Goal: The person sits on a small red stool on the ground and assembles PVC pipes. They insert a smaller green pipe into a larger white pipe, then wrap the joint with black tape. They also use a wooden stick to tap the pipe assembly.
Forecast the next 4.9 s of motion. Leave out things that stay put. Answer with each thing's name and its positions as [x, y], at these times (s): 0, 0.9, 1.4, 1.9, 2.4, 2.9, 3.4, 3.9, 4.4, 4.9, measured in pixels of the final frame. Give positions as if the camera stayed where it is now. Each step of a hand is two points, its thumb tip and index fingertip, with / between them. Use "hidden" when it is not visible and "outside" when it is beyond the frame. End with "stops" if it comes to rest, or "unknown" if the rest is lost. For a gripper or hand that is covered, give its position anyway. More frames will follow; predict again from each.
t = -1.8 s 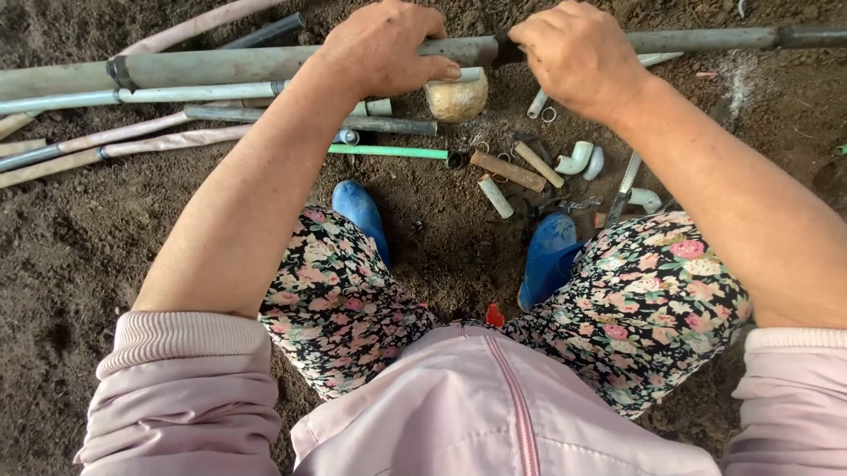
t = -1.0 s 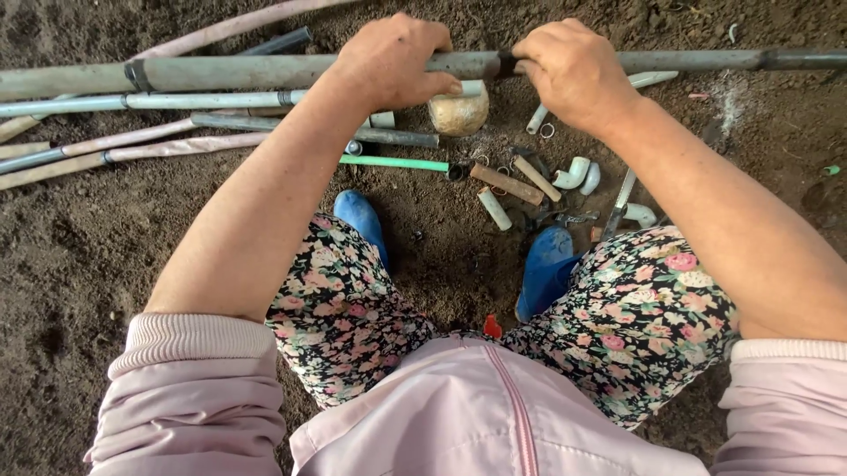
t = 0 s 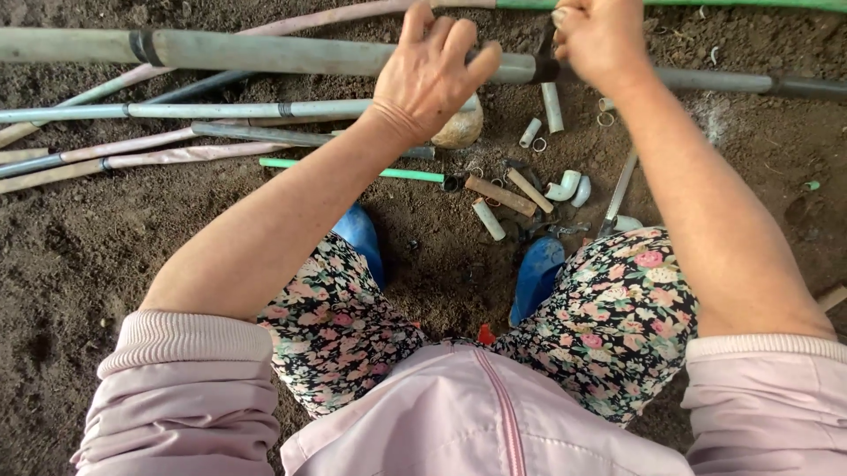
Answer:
thick pale grey pipe: [265, 53] [253, 60] [259, 5] [260, 34] [258, 27] [253, 39] [263, 81] [263, 46] [264, 56] [271, 60]
long thin grey and black jointed pipe: [708, 81] [696, 65] [693, 71] [754, 95] [689, 90] [664, 81] [730, 97] [691, 87] [694, 98] [699, 98]
black rubber strip: [547, 53] [533, 68] [524, 51] [531, 63] [529, 68] [511, 69] [528, 82] [538, 69] [542, 82] [545, 85]
left hand: [467, 52]/[483, 49] [475, 69]/[449, 51] [425, 32]/[442, 10] [441, 62]/[447, 40] [456, 76]/[451, 37] [440, 78]/[436, 34] [457, 109]/[447, 70] [461, 86]/[457, 54] [467, 90]/[463, 61] [475, 92]/[467, 62]
right hand: [564, 13]/[556, 26] [515, 98]/[504, 92] [527, 90]/[518, 102] outside/[555, 10] [506, 126]/[519, 79] [517, 101]/[513, 106] [574, 6]/outside [525, 122]/[568, 42] [512, 104]/[515, 84] [500, 101]/[499, 97]

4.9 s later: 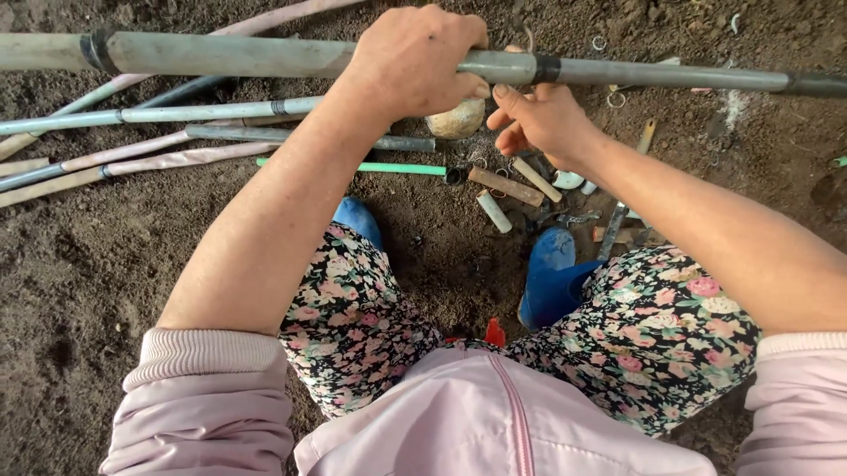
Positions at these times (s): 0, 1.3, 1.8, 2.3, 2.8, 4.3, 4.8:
thick pale grey pipe: [258, 56] [265, 68] [257, 57] [260, 81] [260, 32] hidden hidden
long thin grey and black jointed pipe: [708, 78] [751, 67] [702, 83] [706, 90] [683, 34] [694, 43] [697, 40]
black rubber strip: [545, 70] [525, 63] [533, 66] [536, 90] [517, 150] hidden hidden
black rubber strip: hidden hidden hidden hidden [509, 30] [511, 24] [539, 23]
left hand: [473, 81]/[463, 50] [452, 87]/[439, 54] [461, 87]/[447, 54] [469, 94]/[454, 77] [440, 53]/[414, 28] unknown
right hand: [499, 89]/[497, 85] [603, 4]/[604, 28] [532, 127]/[560, 56] [507, 127]/[504, 149] [526, 162]/[562, 184] [529, 13]/[516, 5] outside/[556, 18]

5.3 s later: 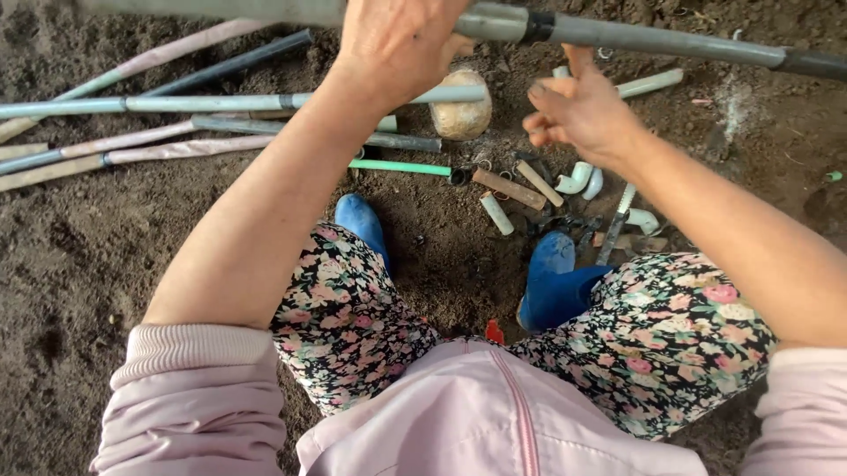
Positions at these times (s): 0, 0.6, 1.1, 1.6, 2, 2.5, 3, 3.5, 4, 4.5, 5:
thick pale grey pipe: [265, 7] [251, 29] [274, 42] [269, 37] [262, 55] [251, 34] [257, 56] [250, 32] [255, 54] [253, 37] [249, 84]
long thin grey and black jointed pipe: [701, 46] [685, 49] [736, 55] [705, 68] [716, 58] [688, 40] [699, 54] [683, 73] [698, 89] [693, 70] [716, 37]
black rubber strip: [539, 26] [527, 46] [556, 36] [542, 55] [546, 57] [504, 37] [529, 36] [514, 49] [531, 77] [521, 62] [528, 58]
left hand: [462, 35]/outside [453, 50]/outside [472, 54]/[473, 30] [474, 62]/[452, 23] [468, 65]/[458, 36] [433, 54]/[426, 12] [453, 64]/[452, 29] [454, 63]/[433, 33] [468, 97]/[450, 51] [464, 67]/[442, 31] [469, 74]/[450, 48]
right hand: [535, 92]/[566, 19] [517, 75]/[509, 82] outside [526, 99]/[541, 40] [528, 90]/[516, 81] [541, 52]/[534, 60] [557, 8]/[561, 15] [515, 114]/[538, 67] [506, 101]/[499, 96] [501, 95]/[501, 88] [510, 73]/[515, 48]

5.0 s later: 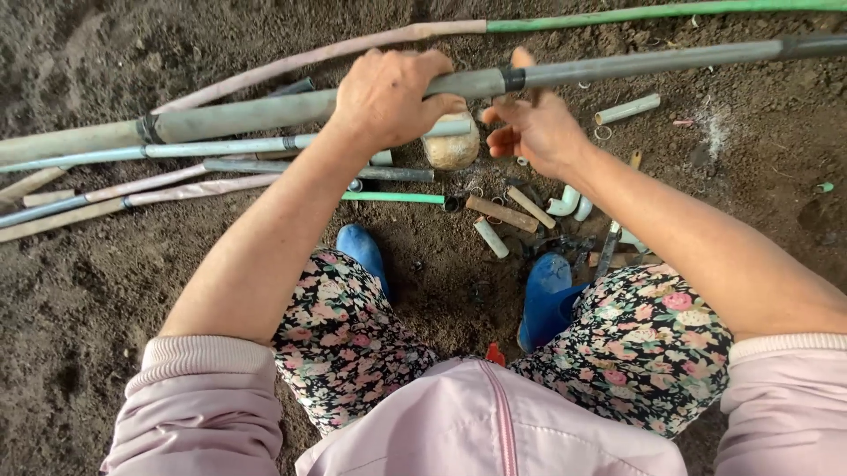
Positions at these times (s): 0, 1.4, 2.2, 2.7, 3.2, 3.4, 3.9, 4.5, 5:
thick pale grey pipe: [251, 115] [262, 89] [241, 93] [242, 77] [255, 86] [256, 81] [272, 80] [260, 84] [242, 59]
long thin grey and black jointed pipe: [688, 57] [695, 47] [673, 85] [669, 73] [687, 61] [709, 53] [723, 67] [679, 71] [652, 70]
black rubber strip: [513, 81] [505, 52] [504, 87] [497, 131] [529, 65] [534, 46] [582, 46] [652, 56] [564, 201]
left hand: [458, 98]/[439, 75] [439, 84]/[434, 51] [460, 100]/[429, 75] [450, 89]/[436, 54] [441, 84]/[438, 51] [439, 68]/[451, 45] [456, 65]/[483, 48] [442, 71]/[466, 55] [409, 72]/[403, 40]
right hand: [496, 96]/[501, 72] [551, 4]/[545, 9] [505, 146]/[522, 89] [489, 153]/[493, 164] [561, 29]/[562, 37] outside outside outside [584, 194]/[575, 187]

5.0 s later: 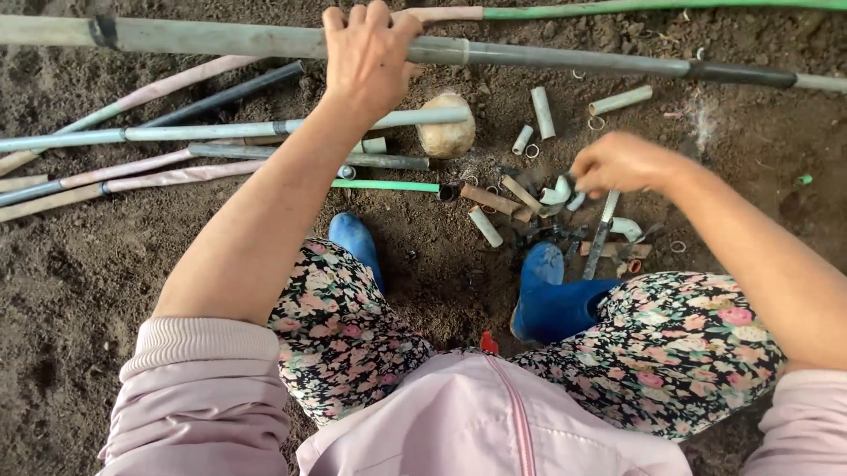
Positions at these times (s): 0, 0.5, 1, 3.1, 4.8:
thick pale grey pipe: [238, 38] [250, 41] [218, 94] hidden hidden
long thin grey and black jointed pipe: [655, 65] [672, 75] [666, 64] [489, 38] [436, 50]
black rubber strip: [561, 196] [529, 234] stops
black rubber strip: [786, 79] [807, 90] hidden [722, 56] [613, 47]
left hand: [411, 59]/[405, 26] [435, 61]/[427, 30] [389, 92]/[367, 71] [411, 93]/[411, 58] [415, 62]/[396, 26]
right hand: [583, 189]/[574, 181] [539, 104]/[539, 50] [575, 70]/[583, 71] [578, 29]/[562, 34] [469, 50]/[470, 53]

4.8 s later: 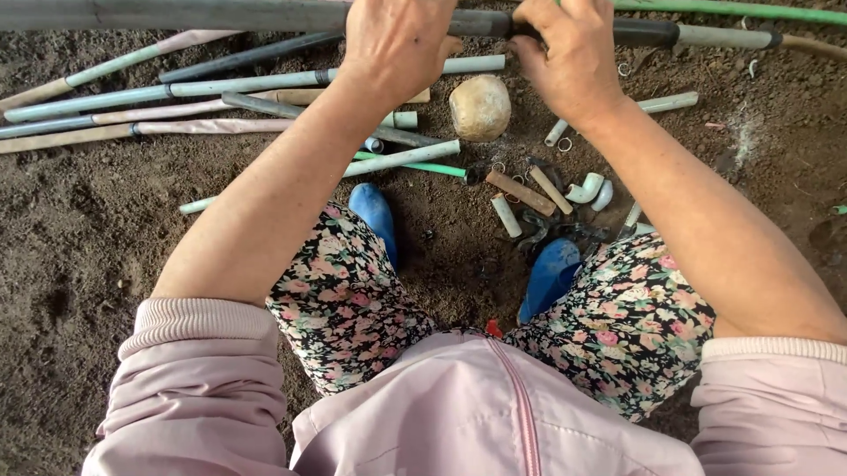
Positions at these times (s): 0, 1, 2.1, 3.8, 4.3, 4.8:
long thin grey and black jointed pipe: [476, 22] [530, 27] [527, 21] [512, 64] [518, 80] [505, 87]
black rubber strip: [668, 34] [666, 35] [685, 49] [684, 38] [740, 22] [724, 42]
left hand: [452, 35]/outside [431, 45]/[409, 13] [415, 16]/outside [420, 65]/[417, 46] [442, 97]/[419, 83] [419, 83]/[414, 56]
right hand: [512, 26]/[513, 29] [662, 73]/[678, 71] [701, 28]/[691, 28] outside outside [711, 39]/[700, 45]

